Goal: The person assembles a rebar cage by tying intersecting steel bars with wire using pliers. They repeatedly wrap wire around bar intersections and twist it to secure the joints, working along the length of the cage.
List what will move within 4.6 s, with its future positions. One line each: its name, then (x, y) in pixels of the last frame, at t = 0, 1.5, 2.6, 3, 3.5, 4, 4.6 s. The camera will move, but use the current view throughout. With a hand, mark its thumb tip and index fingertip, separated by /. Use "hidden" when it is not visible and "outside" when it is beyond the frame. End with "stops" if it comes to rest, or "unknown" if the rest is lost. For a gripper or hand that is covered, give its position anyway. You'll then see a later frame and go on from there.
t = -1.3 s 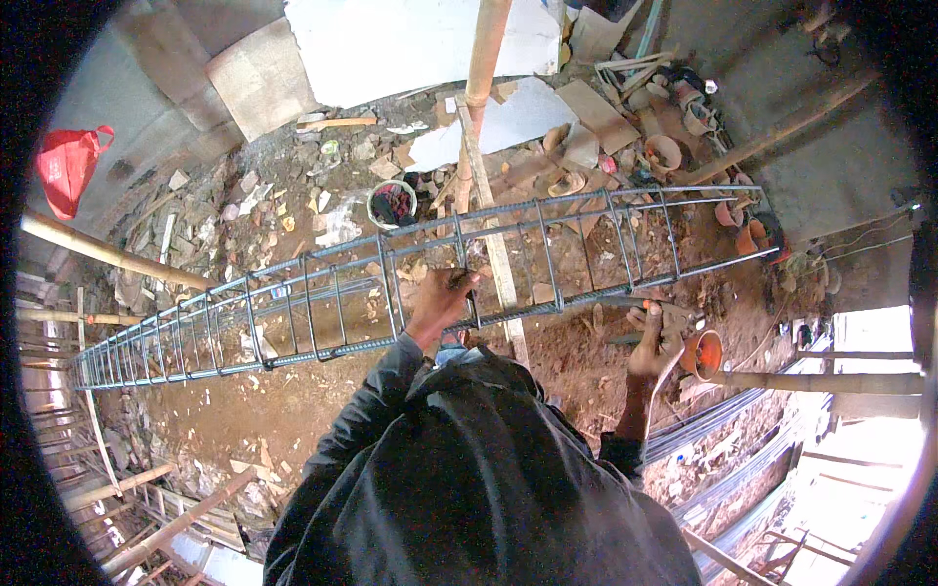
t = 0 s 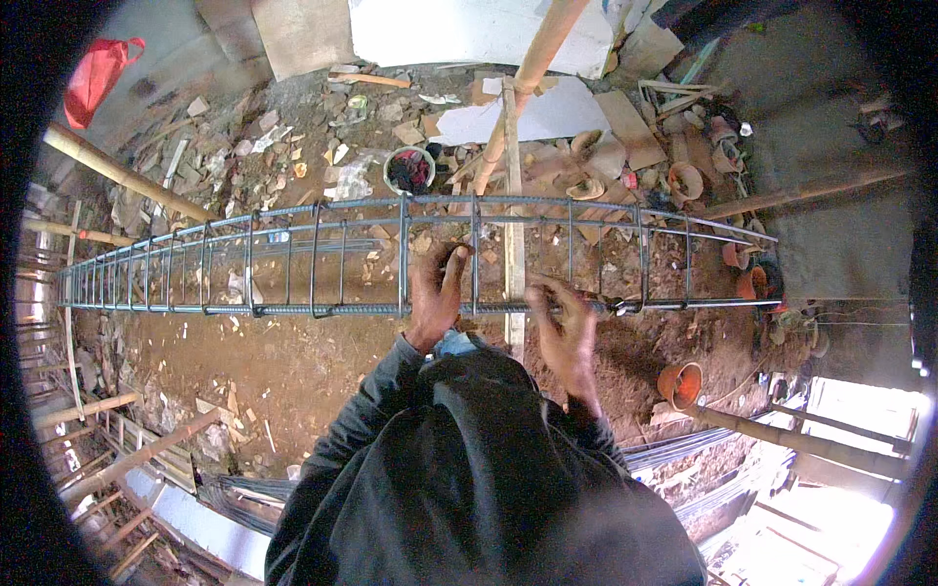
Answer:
thin piece of tie wire: hidden (462, 311) (460, 316) (476, 305) (482, 306) (496, 296) (492, 316)
left hand: (464, 253)/(469, 253) (449, 334)/(455, 317) (450, 318)/(453, 314) (467, 323)/(470, 311) (471, 323)/(475, 316) (482, 312)/(474, 334) (484, 323)/(480, 324)
right hand: (534, 291)/(537, 277) (488, 258)/(483, 255) (477, 289)/(490, 281) (481, 282)/(497, 262) (493, 279)/(493, 272) (514, 278)/(515, 261) (498, 344)/(490, 330)

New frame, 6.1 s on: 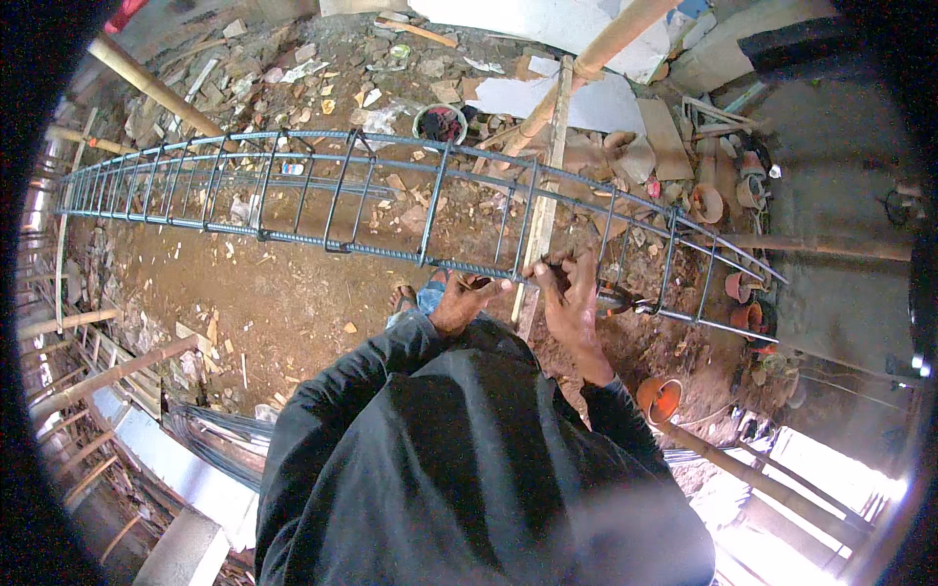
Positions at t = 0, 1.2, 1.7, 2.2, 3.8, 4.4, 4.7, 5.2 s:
thin piece of tie wire: (522, 277) (502, 260) (507, 263) (518, 276) (499, 290) stops
left hand: (504, 286)/(508, 286) (509, 276)/(501, 289) (506, 280)/(501, 287) (502, 273)/(493, 293) (505, 320)/(513, 316) (500, 298)/(496, 307) (517, 310)/(525, 305) (531, 317)/(530, 314)
right hand: (534, 274)/(551, 255) (502, 236)/(508, 235) (495, 236)/(488, 191) (531, 280)/(527, 278) (493, 305)/(495, 292) (496, 291)/(494, 279) (477, 299)/(493, 284) (464, 343)/(474, 324)

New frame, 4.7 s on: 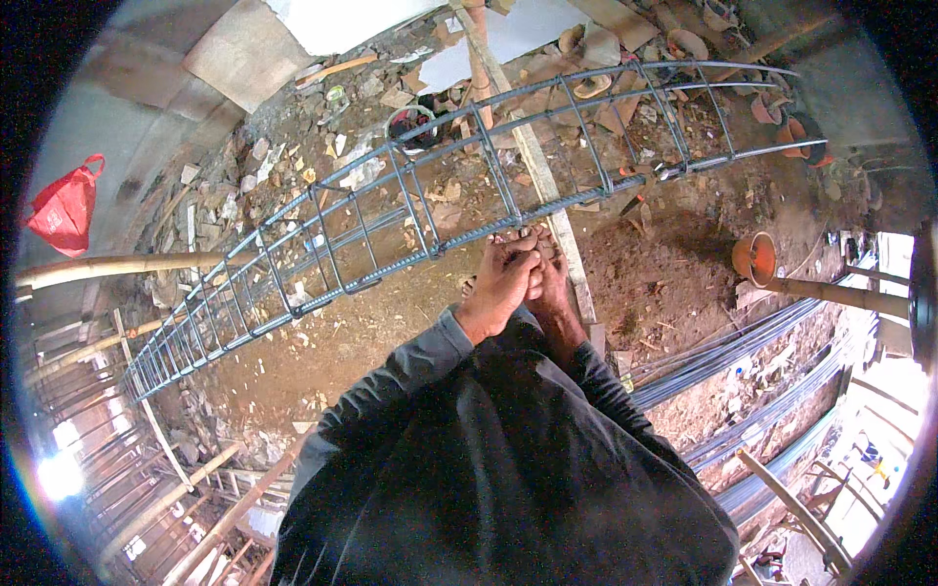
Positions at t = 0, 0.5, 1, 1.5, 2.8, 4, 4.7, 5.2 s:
steel tying pliers: (633, 179) (633, 179) (633, 179) (633, 179) (633, 179) (633, 179) (616, 258) (574, 282)
left hand: (542, 247)/(551, 237) (567, 246)/(567, 243) (589, 259)/(581, 253) (517, 211)/(508, 212) (526, 216)/(510, 220) (517, 224)/(496, 230) (516, 230)/(508, 230) (524, 229)/(511, 229)
right hand: (516, 257)/(525, 235) (523, 305)/(525, 281) (529, 298)/(524, 279) (532, 240)/(527, 239) (531, 242)/(540, 225) (638, 205)/(650, 201) (610, 272)/(601, 235) (577, 311)/(563, 288)

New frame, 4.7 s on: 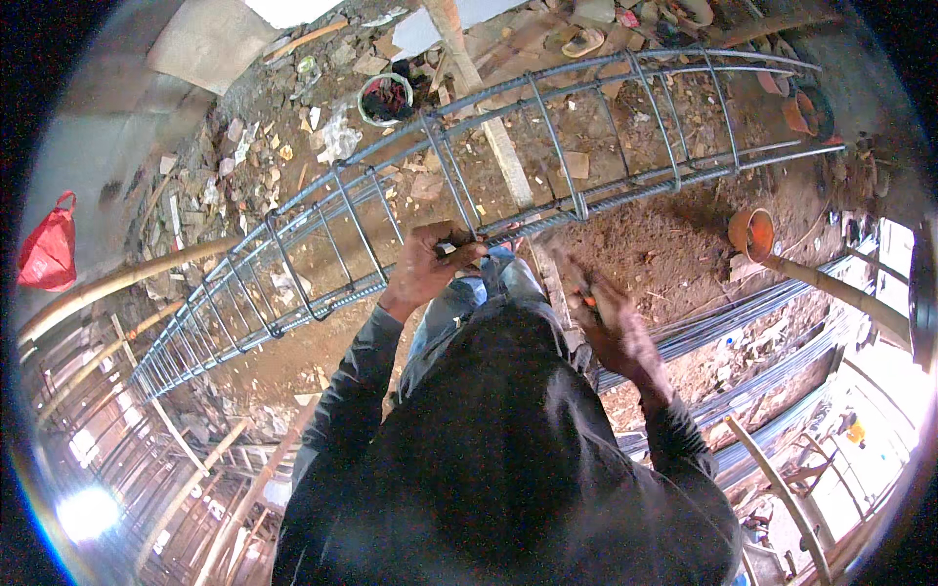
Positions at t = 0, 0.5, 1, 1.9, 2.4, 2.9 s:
steel tying pliers: (583, 297) (546, 301) (537, 297) (534, 297) (530, 290) (518, 286)
right hand: (581, 299)/(573, 259) (548, 326)/(536, 297) (541, 311)/(523, 292) (537, 327)/(528, 288) (527, 310)/(526, 302) (517, 301)/(516, 295)

